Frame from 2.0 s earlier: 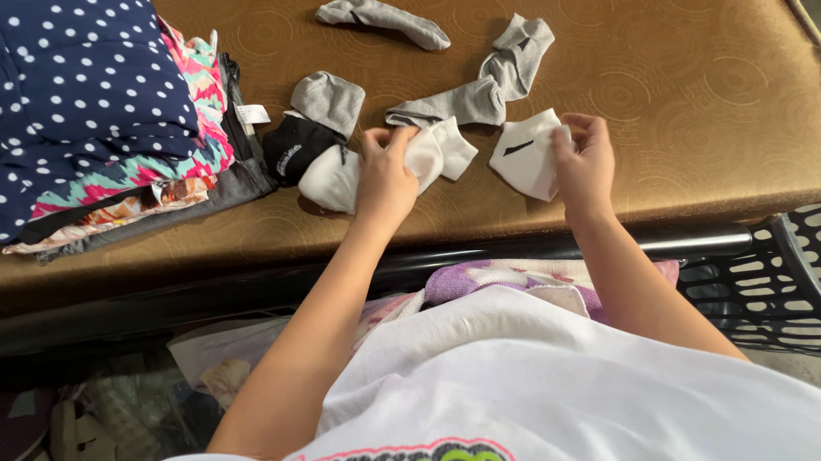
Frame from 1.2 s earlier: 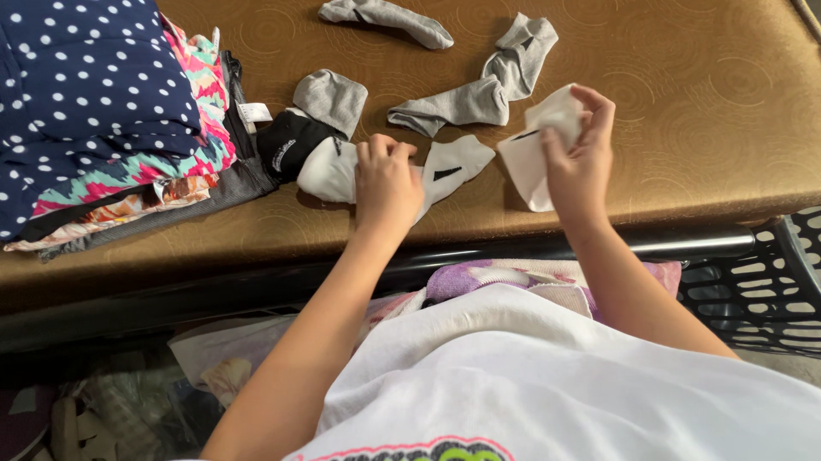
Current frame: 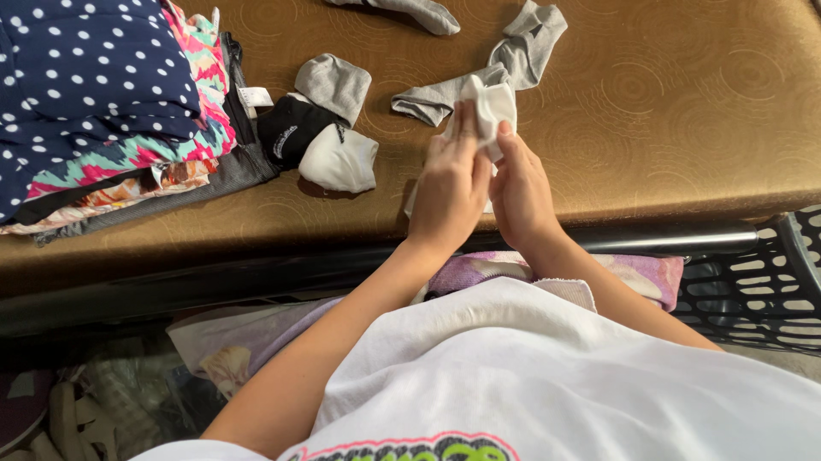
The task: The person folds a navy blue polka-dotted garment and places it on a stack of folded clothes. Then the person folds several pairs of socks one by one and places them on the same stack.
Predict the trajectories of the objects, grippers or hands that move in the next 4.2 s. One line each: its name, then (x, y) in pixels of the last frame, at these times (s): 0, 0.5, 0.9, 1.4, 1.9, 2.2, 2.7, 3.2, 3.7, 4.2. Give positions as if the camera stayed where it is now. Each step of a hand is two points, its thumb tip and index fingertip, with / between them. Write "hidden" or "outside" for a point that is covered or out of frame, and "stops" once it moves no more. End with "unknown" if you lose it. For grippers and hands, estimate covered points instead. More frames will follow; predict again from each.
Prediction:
white ankle sock with black logo: (477, 109) (453, 126) (442, 149) (433, 153) (433, 153) (439, 158) (449, 166) (456, 166) (451, 157) (450, 157)
white ankle sock with black logo: (498, 118) (564, 135) (568, 142) (581, 124) (522, 128) (466, 165) (449, 158) (456, 161) (451, 152) (453, 155)
left hand: (486, 149)/(469, 99) (390, 115)/(427, 101) (428, 187)/(419, 134) (511, 194)/(510, 164) (455, 102)/(470, 114) (460, 136)/(452, 136) (389, 130)/(372, 115) (413, 148)/(390, 125) (404, 135)/(382, 127) (425, 165)/(423, 147)
right hand: (510, 130)/(482, 127) (625, 110)/(591, 104) (606, 117)/(589, 112) (637, 105)/(598, 87) (564, 98)/(530, 106) (475, 142)/(462, 156) (496, 143)/(494, 126) (509, 151)/(522, 143) (502, 147)/(521, 136) (469, 167)/(480, 115)

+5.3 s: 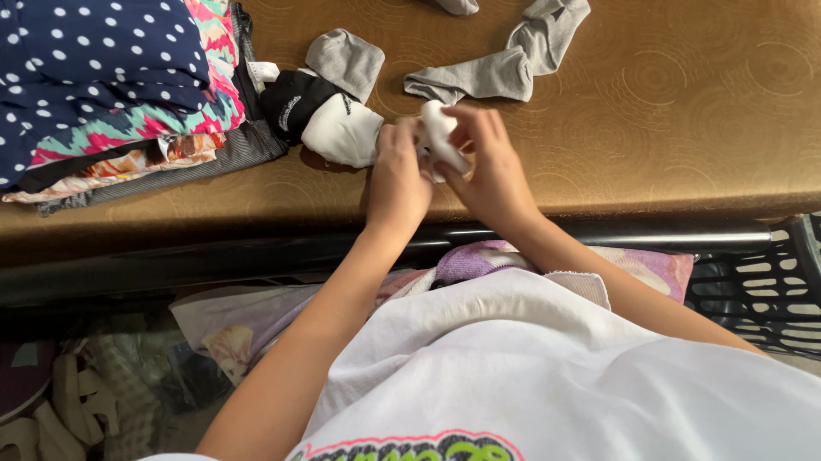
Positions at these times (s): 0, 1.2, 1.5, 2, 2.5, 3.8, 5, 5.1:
white ankle sock with black logo: (437, 140) (444, 138) (454, 136) (456, 141) (460, 140) (473, 147) (465, 127) (467, 130)
white ankle sock with black logo: (439, 136) (443, 138) (453, 136) (455, 141) (460, 140) (473, 147) (466, 127) (468, 130)
left hand: (425, 159)/(417, 126) (445, 141)/(420, 109) (450, 144)/(432, 99) (452, 142)/(428, 115) (434, 136)/(430, 124) (449, 145)/(453, 137) (426, 137)/(421, 122) (424, 132)/(431, 126)
right hand: (442, 167)/(446, 111) (454, 139)/(460, 138) (466, 135)/(472, 133) (469, 132)/(479, 121) (476, 132)/(481, 119) (489, 137)/(472, 122) (492, 135)/(478, 122) (496, 129)/(483, 122)

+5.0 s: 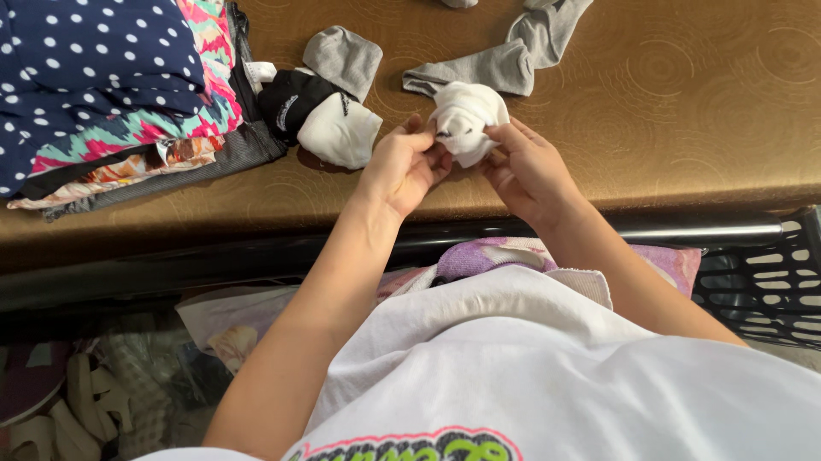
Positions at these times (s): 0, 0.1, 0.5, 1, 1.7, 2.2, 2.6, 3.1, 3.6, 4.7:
white ankle sock with black logo: (467, 122) (469, 125) (459, 138) (455, 135) (449, 161) (419, 144) (395, 135) stops
white ankle sock with black logo: (467, 122) (469, 125) (459, 138) (455, 135) (449, 161) (419, 144) (395, 135) stops
gray ankle sock: (343, 60) (343, 60) (343, 60) (343, 60) (343, 60) (343, 60) (359, 64) (379, 67) (474, 136) (531, 155)
gray ankle sock: (475, 69) (475, 69) (475, 69) (475, 69) (475, 69) (475, 69) (475, 69) (463, 92) (570, 92) (542, 102)
left hand: (428, 133)/(422, 117) (425, 127)/(433, 121) (422, 116)/(437, 109) (437, 132)/(446, 135) (458, 140)/(445, 123) (423, 135)/(396, 109) (364, 88)/(347, 64) (377, 74)/(363, 67) (475, 121)/(491, 105) (463, 102)/(467, 71)
right hand: (495, 130)/(480, 116) (499, 123)/(485, 116) (482, 133)/(458, 136) (479, 116)/(446, 116) (474, 137)/(460, 140) (453, 144)/(461, 119) (460, 129)/(457, 123) (480, 113)/(485, 78) (599, 80)/(592, 85) (595, 105)/(577, 103)

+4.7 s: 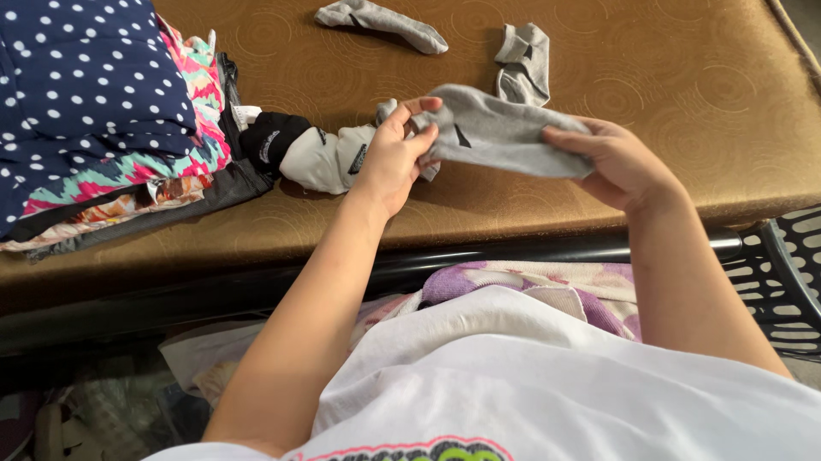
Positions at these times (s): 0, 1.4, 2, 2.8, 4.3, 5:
gray ankle sock: (390, 115) (390, 115) (390, 115) (502, 182) (478, 181) (471, 170)
gray ankle sock: (500, 132) (463, 122) (515, 121) (500, 173) (476, 173) (470, 164)
left hand: (438, 131)/(440, 103) (427, 108)/(437, 117) (432, 156)/(457, 112) (454, 180)/(435, 164) (458, 188)/(430, 160) (467, 188)/(441, 160)
right hand: (557, 132)/(541, 129) (509, 112)/(500, 110) (575, 92)/(577, 94) (557, 152)/(563, 139) (499, 168)/(503, 155) (477, 171)/(493, 129)

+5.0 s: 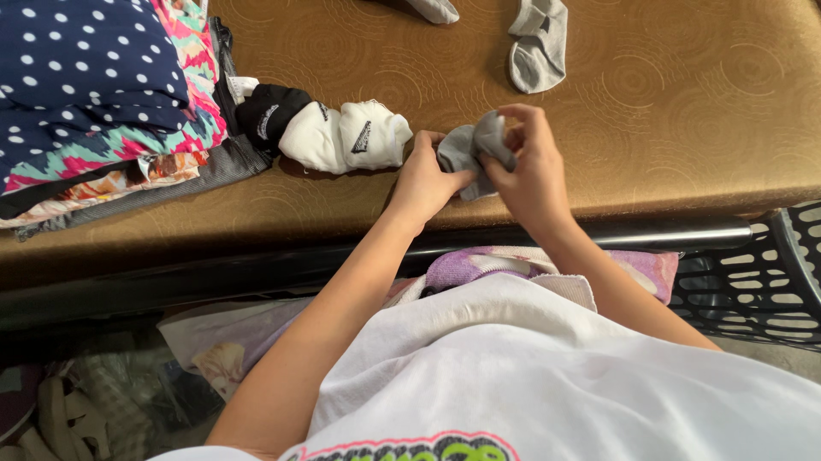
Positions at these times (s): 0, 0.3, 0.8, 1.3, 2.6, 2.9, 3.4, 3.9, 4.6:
gray ankle sock: (477, 156) (469, 143) (463, 137) (470, 143) (493, 158) (500, 145) (477, 157) (497, 140) (468, 160)
gray ankle sock: (480, 151) (470, 143) (464, 137) (471, 143) (494, 158) (501, 145) (477, 157) (497, 140) (468, 160)
left hand: (472, 175)/(446, 144) (460, 162)/(466, 139) (459, 132)/(443, 95) (460, 133)/(446, 111) (469, 163)/(471, 140) (468, 147)/(489, 172) (446, 143)/(457, 148) (473, 162)/(472, 138) (450, 159)/(468, 149)
right hand: (484, 157)/(503, 113) (467, 161)/(477, 126) (466, 147)/(485, 133) (475, 145)/(490, 132) (509, 148)/(496, 134) (513, 140)/(503, 127) (493, 152)/(479, 142) (514, 124)/(499, 121) (499, 140)/(465, 142)

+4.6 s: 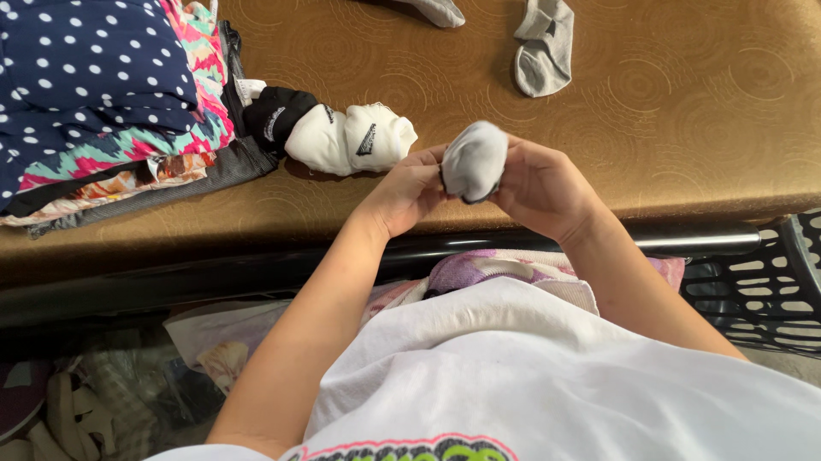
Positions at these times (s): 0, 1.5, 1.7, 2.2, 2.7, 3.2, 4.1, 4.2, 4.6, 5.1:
gray ankle sock: (473, 161) (428, 118) (415, 111) (308, 64) (345, 54) stops
gray ankle sock: (473, 161) (428, 118) (415, 111) (308, 64) (345, 54) stops
gray ankle sock: (434, 9) (434, 9) (434, 9) (434, 9) (434, 9) outside (503, 80) (504, 76) (515, 113) (506, 118)
gray ankle sock: (544, 47) (544, 47) (544, 47) (539, 49) (511, 89) (524, 91) (612, 77) stops
left hand: (455, 160)/(473, 150) (445, 96)/(437, 95) (421, 74)/(399, 81) (343, 92)/(320, 61) (405, 60)/(407, 44) (413, 64)/(424, 42) (438, 44)/(443, 60) (419, 51)/(427, 56) (434, 116)/(458, 85) (506, 148)/(487, 95)
right hand: (504, 141)/(470, 143) (450, 102)/(442, 119) (444, 92)/(434, 110) (509, 108)/(509, 81) (497, 126)/(517, 110) (512, 143)/(518, 120) (532, 101)/(497, 119) (556, 86)/(512, 106) (570, 79)/(555, 100) (563, 126)/(588, 109)

